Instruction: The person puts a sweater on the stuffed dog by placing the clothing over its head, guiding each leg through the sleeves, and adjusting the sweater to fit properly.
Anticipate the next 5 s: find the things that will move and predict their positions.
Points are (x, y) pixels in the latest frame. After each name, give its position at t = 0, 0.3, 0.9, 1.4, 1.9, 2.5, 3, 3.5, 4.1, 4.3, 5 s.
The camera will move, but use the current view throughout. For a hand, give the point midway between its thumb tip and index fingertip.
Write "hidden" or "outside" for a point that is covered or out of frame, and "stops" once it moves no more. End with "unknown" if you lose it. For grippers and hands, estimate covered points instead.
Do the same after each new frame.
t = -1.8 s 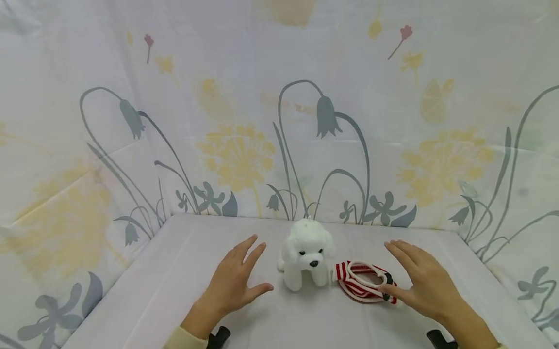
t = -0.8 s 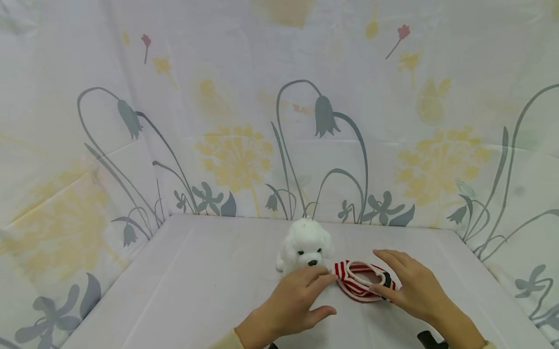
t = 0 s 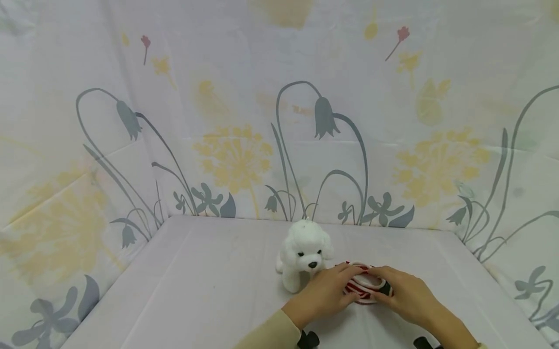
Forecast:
red and white striped sweater: (367, 284) (365, 284) (368, 289) (368, 287) (362, 283) (331, 241) (308, 224) (306, 229) (305, 236) stops
left hand: (364, 282) (365, 283) (361, 285) (365, 281) (357, 285) (322, 248) (302, 224) (302, 233) (303, 243) (301, 244) (301, 248)
right hand: (371, 282) (371, 287) (373, 286) (377, 281) (374, 281) (343, 241) (324, 222) (317, 234) (315, 245) (314, 247) (315, 251)

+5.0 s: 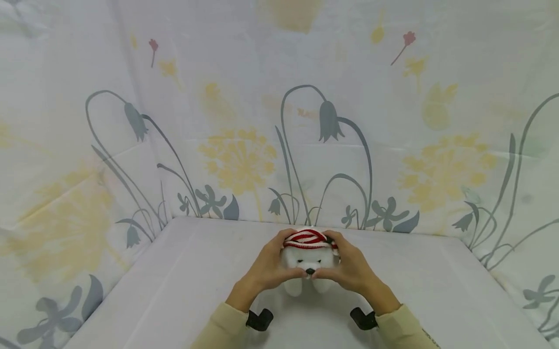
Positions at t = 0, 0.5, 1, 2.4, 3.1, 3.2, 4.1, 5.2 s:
white stuffed dog: (309, 264) (310, 263) (311, 266) (308, 252) (310, 255) (310, 255) (311, 259) (314, 259)
red and white striped sweater: (308, 239) (310, 238) (310, 247) (310, 262) (313, 270) (313, 272) (296, 266) (312, 267)
left hand: (305, 251) (305, 251) (306, 254) (306, 261) (309, 268) (309, 271) (305, 251) (301, 244)
right hand: (318, 254) (322, 256) (320, 257) (316, 264) (321, 272) (321, 275) (321, 252) (328, 242)

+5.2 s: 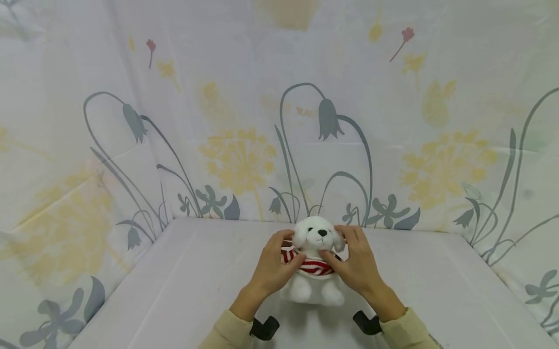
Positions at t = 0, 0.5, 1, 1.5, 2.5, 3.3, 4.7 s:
red and white striped sweater: (314, 266) (310, 260) (310, 257) (312, 254) (308, 251) (309, 257) (315, 264)
left hand: (302, 243) (294, 253) (293, 246) (300, 248) (306, 252) (308, 249) (314, 256)
right hand: (329, 240) (320, 255) (320, 258) (320, 261) (311, 270) (311, 263) (315, 271)

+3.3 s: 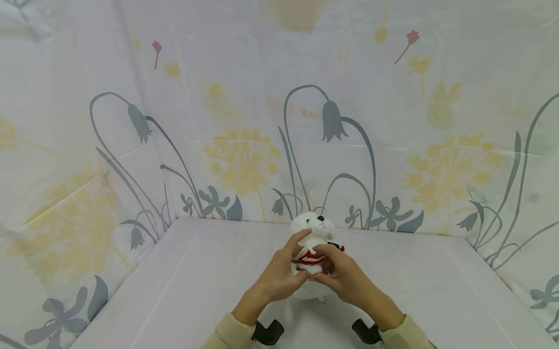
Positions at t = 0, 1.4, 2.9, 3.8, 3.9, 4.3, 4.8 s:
white stuffed dog: (313, 264) (322, 266) (321, 279) (322, 280) (322, 280) (321, 280) (327, 286)
red and white striped sweater: (312, 259) (318, 265) (316, 261) (317, 261) (317, 261) (315, 262) (321, 266)
left hand: (311, 250) (318, 257) (314, 260) (316, 261) (315, 260) (309, 259) (313, 265)
right hand: (314, 264) (318, 272) (319, 264) (321, 258) (321, 259) (321, 259) (323, 253)

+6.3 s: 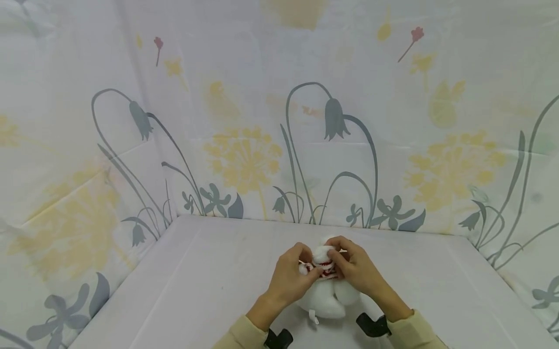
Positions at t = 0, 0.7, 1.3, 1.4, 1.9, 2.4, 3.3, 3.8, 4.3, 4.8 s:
white stuffed dog: (326, 286) (328, 286) (324, 286) (322, 286) (311, 274) (308, 272) (310, 272) (309, 273) (319, 287) (317, 290)
red and white striped sweater: (323, 269) (324, 274) (319, 273) (318, 271) (308, 258) (308, 253) (319, 249) (323, 252) (321, 257) (316, 259)
left hand: (319, 262) (320, 262) (316, 255) (313, 254) (296, 245) (294, 246) (314, 256) (316, 257) (318, 263) (316, 251)
right hand: (327, 250) (327, 254) (323, 254) (323, 254) (323, 261) (325, 255) (322, 254) (321, 252) (324, 254) (325, 263)

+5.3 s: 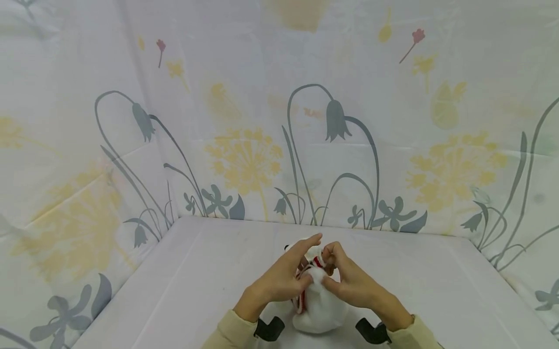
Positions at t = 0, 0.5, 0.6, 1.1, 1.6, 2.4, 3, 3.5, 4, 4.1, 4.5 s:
red and white striped sweater: (315, 264) (313, 266) (313, 266) (314, 268) (316, 267) (318, 269) (320, 272) (320, 274) stops
left hand: (318, 256) (317, 260) (317, 261) (314, 270) (316, 267) (315, 268) (317, 268) (324, 273) (321, 270) stops

